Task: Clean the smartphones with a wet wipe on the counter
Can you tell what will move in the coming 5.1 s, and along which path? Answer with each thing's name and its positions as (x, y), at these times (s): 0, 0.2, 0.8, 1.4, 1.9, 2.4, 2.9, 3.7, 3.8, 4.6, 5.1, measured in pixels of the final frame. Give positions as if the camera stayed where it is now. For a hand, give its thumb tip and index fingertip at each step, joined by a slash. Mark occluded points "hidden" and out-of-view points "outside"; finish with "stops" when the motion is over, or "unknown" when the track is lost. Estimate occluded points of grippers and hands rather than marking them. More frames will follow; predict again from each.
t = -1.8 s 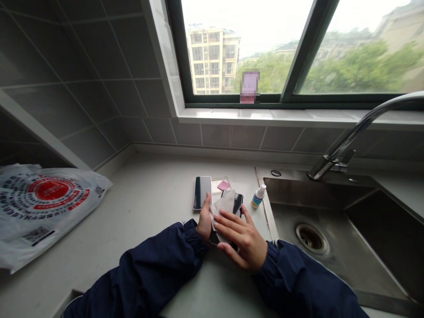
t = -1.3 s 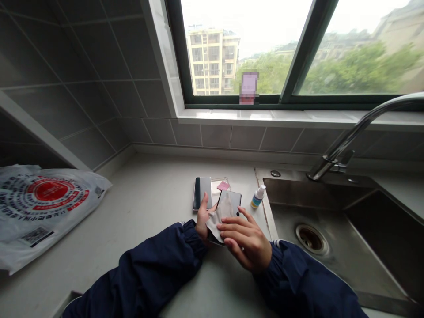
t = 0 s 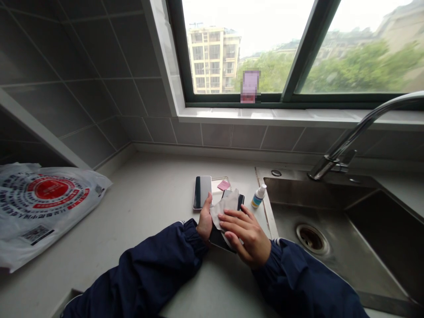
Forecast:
white-backed smartphone: (227, 223) (227, 224) (227, 224) (228, 224) (231, 233) (231, 233) (231, 233) (232, 233) (232, 233) (227, 217) (227, 220)
white wet wipe: (224, 208) (224, 208) (225, 208) (225, 208) (232, 204) (232, 204) (232, 204) (231, 204) (232, 204) (221, 214) (222, 213)
left hand: (213, 193)/(238, 199) (214, 193)/(238, 198) (215, 193)/(237, 196) (215, 193)/(237, 196) (219, 197)/(240, 199) (220, 196)/(241, 198) (221, 196)/(242, 199) (221, 197)/(241, 199) (222, 197)/(241, 199) (209, 192)/(238, 202) (211, 193)/(240, 201)
right hand: (228, 234)/(219, 226) (228, 234)/(219, 226) (228, 233)/(219, 226) (228, 232)/(219, 223) (228, 226)/(223, 206) (228, 226)/(224, 206) unknown

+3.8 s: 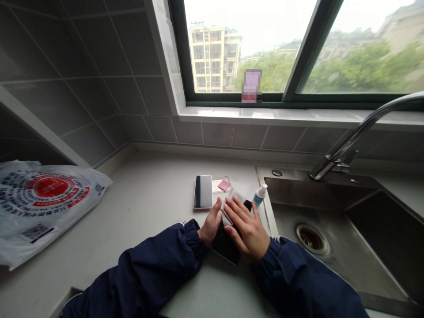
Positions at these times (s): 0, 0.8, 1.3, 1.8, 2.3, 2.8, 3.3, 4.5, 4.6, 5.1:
white-backed smartphone: (232, 233) (227, 217) (227, 219) (227, 220) (228, 223) (227, 223) (227, 223) (221, 211) (224, 215) (226, 221)
white wet wipe: (232, 204) (221, 214) (222, 213) (223, 210) (224, 208) (224, 208) (225, 208) (225, 203) (227, 202) (230, 204)
left hand: (222, 197)/(241, 199) (209, 192)/(239, 202) (211, 193)/(240, 201) (212, 193)/(239, 200) (213, 193)/(238, 199) (214, 193)/(238, 198) (215, 193)/(238, 198) (212, 189)/(230, 186) (215, 190)/(232, 188) (222, 196)/(233, 195)
right hand: (228, 226)/(224, 206) (226, 241)/(215, 234) (227, 236)/(218, 230) (228, 235)/(218, 228) (228, 234)/(219, 226) (228, 233)/(219, 226) (228, 233)/(219, 225) (229, 230)/(222, 212) (230, 228)/(223, 209) (235, 243)/(230, 205)

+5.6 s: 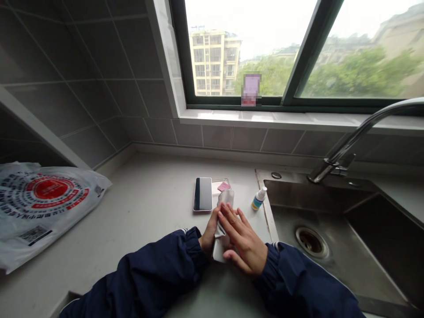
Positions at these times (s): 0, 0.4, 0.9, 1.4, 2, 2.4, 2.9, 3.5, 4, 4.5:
white-backed smartphone: (225, 224) (224, 226) (221, 220) (224, 225) (226, 234) (223, 224) (216, 215) (228, 236) (220, 219) hidden
white wet wipe: (225, 210) (224, 209) (223, 216) (225, 212) (227, 206) (222, 220) (216, 223) (227, 210) (221, 218) (214, 223)
right hand: (225, 255)/(220, 214) (224, 240)/(218, 215) (227, 237)/(220, 223) (226, 233)/(222, 210) (227, 230)/(229, 202) (221, 247)/(214, 220) (224, 245)/(214, 232) (227, 229)/(229, 202) (222, 246)/(215, 221) (216, 261)/(207, 235)

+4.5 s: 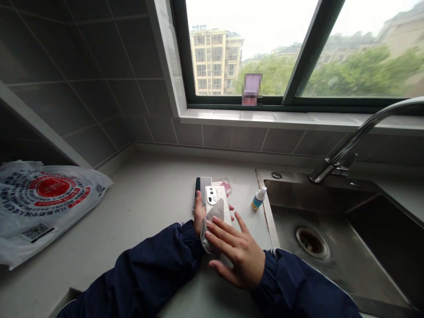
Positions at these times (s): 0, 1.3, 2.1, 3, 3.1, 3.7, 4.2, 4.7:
white-backed smartphone: hidden (225, 231) (210, 207) (223, 195) (224, 194) (227, 203) (226, 200) (219, 201)
white wet wipe: (213, 223) (226, 210) (218, 218) (231, 220) (230, 220) (226, 223) (226, 221) (222, 226)
right hand: (214, 260)/(206, 234) (230, 227)/(226, 205) (225, 234)/(217, 225) (239, 220)/(238, 202) (237, 219)/(236, 207) (233, 215)/(232, 212) (232, 214)/(233, 210) (225, 214)/(232, 204)

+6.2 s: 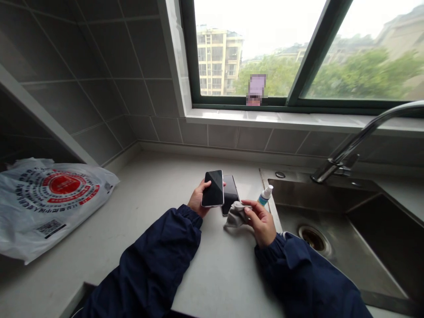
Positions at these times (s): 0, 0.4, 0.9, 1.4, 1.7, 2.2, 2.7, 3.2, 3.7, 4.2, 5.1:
smartphone with pale pink edges: (213, 188) (225, 200) (237, 215) (243, 221) (240, 219) (235, 210) (239, 211) (239, 217) stops
white wet wipe: (237, 216) (250, 190) (237, 194) (236, 197) (237, 198) (228, 214) (229, 207) (235, 199) (237, 200) stops
left hand: (211, 180)/(217, 178) (213, 187)/(237, 196) (227, 198)/(243, 200) (231, 198)/(247, 196) (224, 196)/(246, 200) (215, 192)/(242, 200) (219, 193)/(248, 202) (221, 195)/(243, 198) (223, 196)/(243, 196) stops
right hand: (244, 207)/(242, 202) (242, 216)/(248, 192) (233, 223)/(231, 201) (237, 219)/(236, 196) (233, 224)/(230, 202) (229, 239)/(221, 230) (230, 231)/(223, 219) (233, 225)/(228, 204) (236, 220)/(234, 199) stops

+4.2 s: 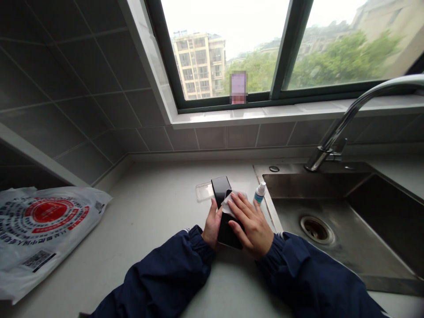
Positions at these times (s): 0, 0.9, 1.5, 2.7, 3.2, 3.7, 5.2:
smartphone with pale pink edges: (232, 221) (232, 220) (232, 220) (232, 220) (232, 220) (232, 220) (228, 213)
white wet wipe: (233, 202) (233, 202) hidden (233, 203) (233, 203) (233, 203) (223, 215)

